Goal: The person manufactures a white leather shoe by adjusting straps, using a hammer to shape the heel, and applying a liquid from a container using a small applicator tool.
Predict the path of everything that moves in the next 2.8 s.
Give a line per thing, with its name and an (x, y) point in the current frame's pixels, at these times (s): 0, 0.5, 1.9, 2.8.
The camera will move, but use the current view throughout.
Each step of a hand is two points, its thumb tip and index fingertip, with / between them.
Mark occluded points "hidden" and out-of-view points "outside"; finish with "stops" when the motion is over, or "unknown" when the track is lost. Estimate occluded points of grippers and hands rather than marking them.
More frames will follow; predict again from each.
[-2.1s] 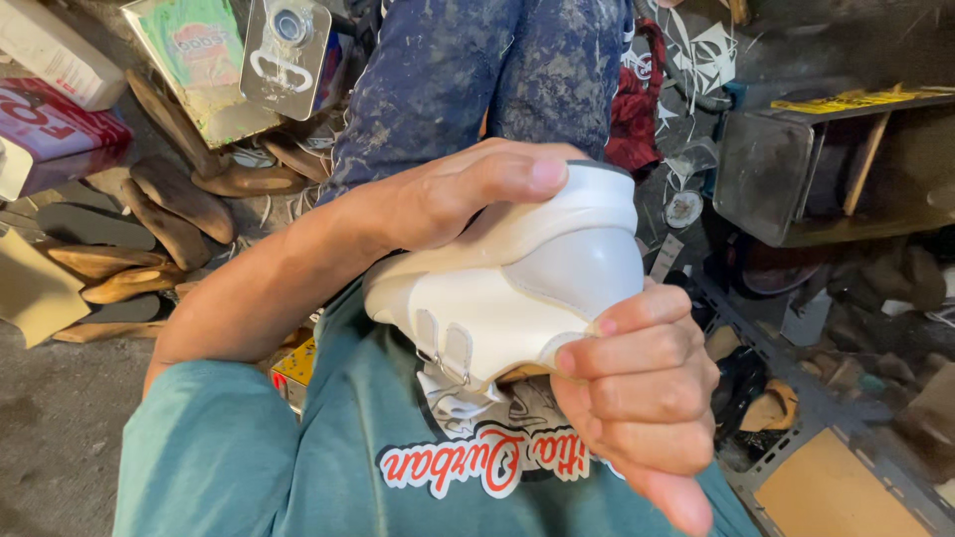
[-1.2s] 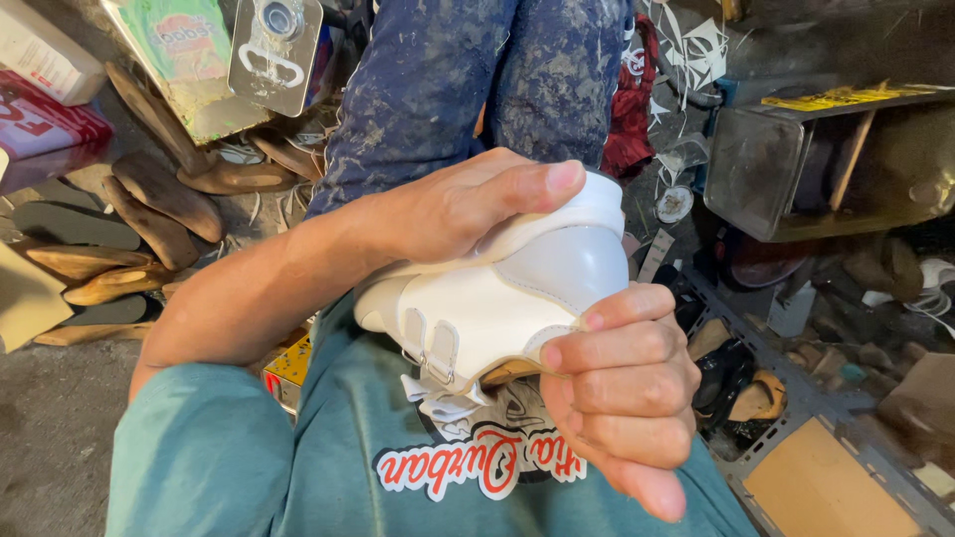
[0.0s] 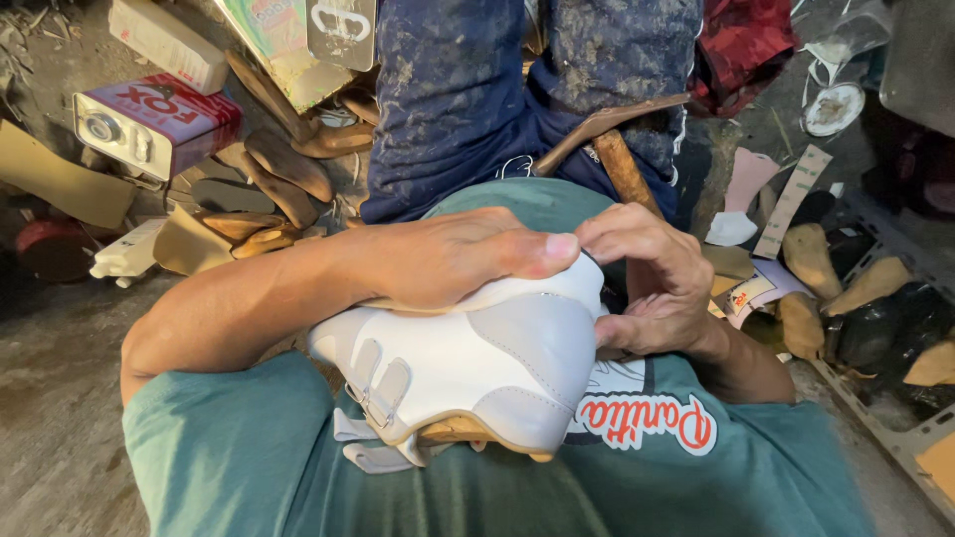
white leather shoe with straps: (463, 358) (499, 178) (536, 14) (536, 14)
rectangular silver and blue metal can: (342, 30) (342, 30) outside outside
left hand: (559, 256)/(507, 321) (693, 30)/(597, 140) outside outside
right hand: (589, 354)/(594, 265) (621, 265)/(596, 187) outside outside

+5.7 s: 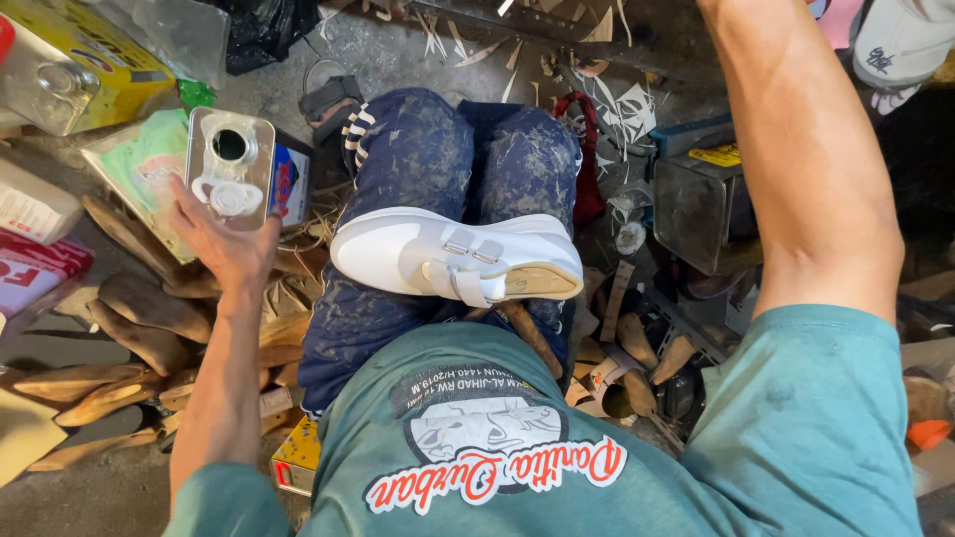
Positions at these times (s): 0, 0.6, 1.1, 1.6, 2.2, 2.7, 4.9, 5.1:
rectangular silver and blue metal can: (236, 169) (245, 186) (289, 182) (347, 181) (324, 177) (342, 185) (249, 159) (245, 144)
small translucent plastic cap: (228, 197) (228, 229) (265, 221) (349, 208) (415, 198) (439, 201) (207, 147) (231, 142)
thin wooden applicator stick: hidden hidden hidden (657, 70) (547, 160) (524, 150) hidden hidden
left hand: (272, 225)/(171, 185) (285, 255)/(130, 196) (305, 255)/(161, 175) (354, 239)/(323, 119) (436, 237)/(444, 84) (419, 173)/(470, 89) (271, 186)/(145, 120) (285, 158)/(176, 118)
right hand: (795, 4)/(787, 5) (774, 28)/(763, 36) unknown

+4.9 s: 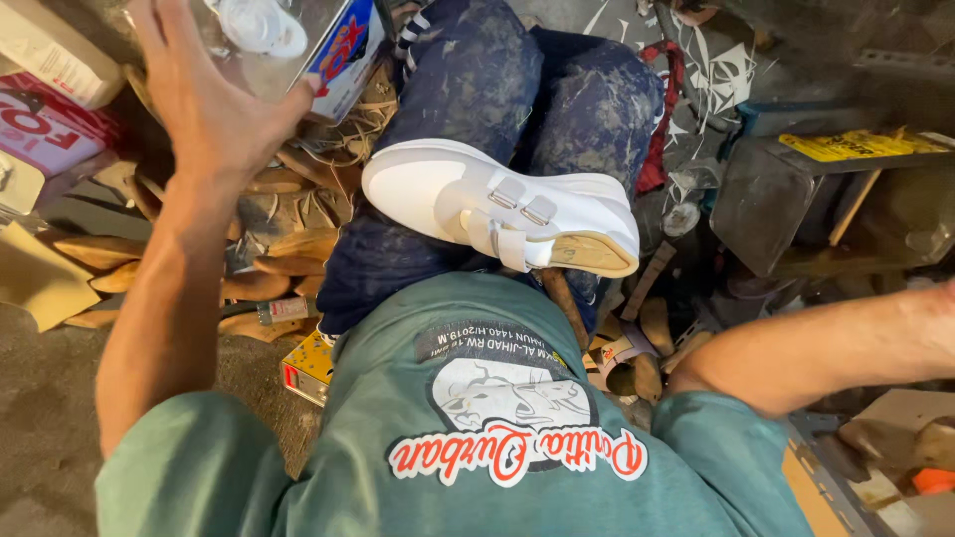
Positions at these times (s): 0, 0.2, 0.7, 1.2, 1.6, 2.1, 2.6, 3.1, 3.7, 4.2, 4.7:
white leather shoe with straps: (500, 209) (500, 209) (500, 209) (500, 234) (591, 237) (573, 193) (593, 223) (605, 225) stops
small translucent plastic cap: (254, 21) (282, 22) (300, 92) (295, 94) (295, 94) (295, 94) hidden hidden hidden hidden hidden
thin wooden applicator stick: hidden hidden (715, 167) (952, 311) (833, 274) (720, 239) (694, 244) (691, 250) (699, 264) stops
left hand: (320, 82)/outside (338, 53)/outside (335, 112)/(241, 50) (492, 294)/(544, 208) (542, 310)/(566, 231) (557, 284)/(577, 207) (552, 289)/(569, 229) (566, 296)/(577, 235) stops

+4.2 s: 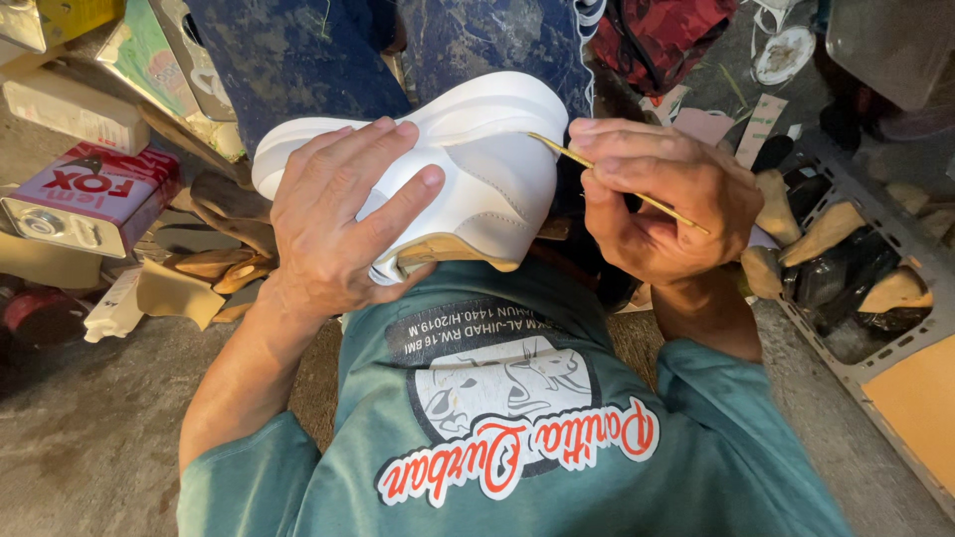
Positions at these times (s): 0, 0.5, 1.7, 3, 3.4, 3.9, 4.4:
thin wooden applicator stick: (619, 182) (606, 187) (579, 191) (650, 184) (633, 168) (621, 172) (626, 186)
right hand: (592, 182)/(611, 172) (581, 173)/(586, 174) (573, 176)/(563, 187) (622, 191)/(641, 172) (604, 160)/(614, 156) (597, 168)/(605, 158) (593, 180)/(605, 167)

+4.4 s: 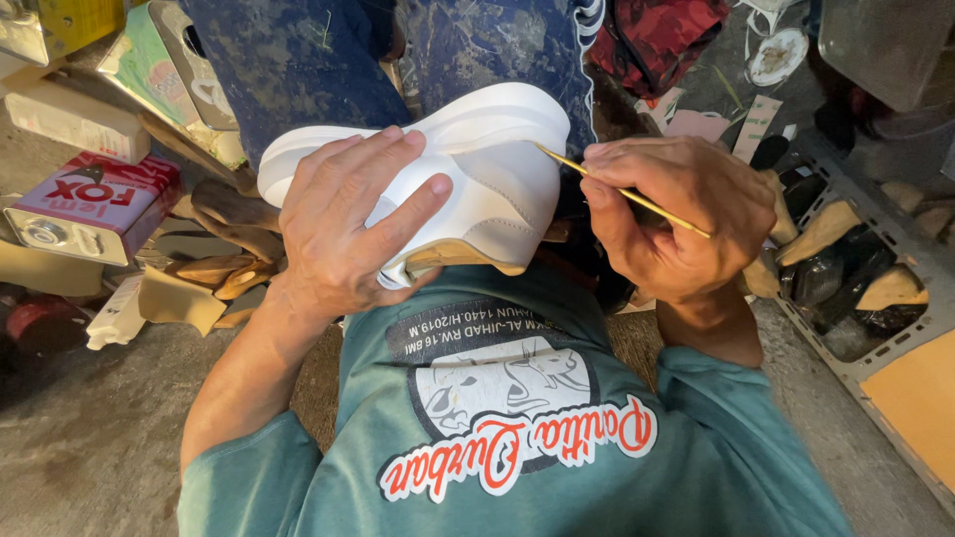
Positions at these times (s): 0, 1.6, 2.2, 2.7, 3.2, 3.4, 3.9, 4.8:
white leather shoe with straps: (430, 179) (388, 242) (376, 246) (379, 216) (431, 168) (442, 176) (421, 189) (440, 174)
cobbler's hammer with wooden handle: (555, 233) (555, 233) (555, 233) (516, 208) (716, 223) (742, 306) (610, 218) (609, 151)
left hand: (445, 276)/(443, 193) (427, 302)/(439, 250) (427, 305)/(445, 256) (419, 267)/(446, 240) (425, 194)/(319, 130) (385, 152)/(362, 146) (403, 155)/(360, 181) (427, 141)/(391, 172)
right hand: (590, 185)/(602, 173) outside (605, 172)/(612, 121) (530, 260)/(564, 246) (659, 296)/(678, 284) (684, 432)/(707, 313) (490, 259)/(501, 217) (469, 206)/(474, 180)

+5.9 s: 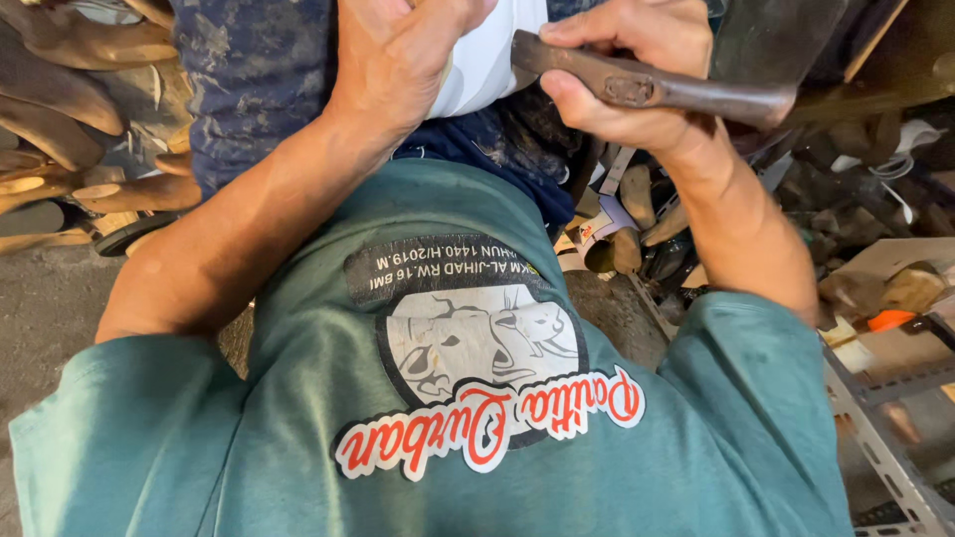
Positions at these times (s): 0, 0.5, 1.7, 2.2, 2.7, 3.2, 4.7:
white leather shoe with straps: (480, 57) (483, 56) (487, 46) (562, 125) (600, 371) (549, 483) (544, 482)
cobbler's hammer with wooden handle: (634, 85) (632, 82) (719, 140) hidden hidden hidden hidden
left hand: outside/(426, 21) outside/(414, 14) outside (94, 346)/outside (503, 344)/(616, 224) (664, 342)/(789, 289) (695, 381)/(757, 358)
right hand: (547, 79)/(555, 42) outside/(650, 10) (667, 141)/(641, 131) (647, 336)/(645, 129) outside/(727, 488) outside outside

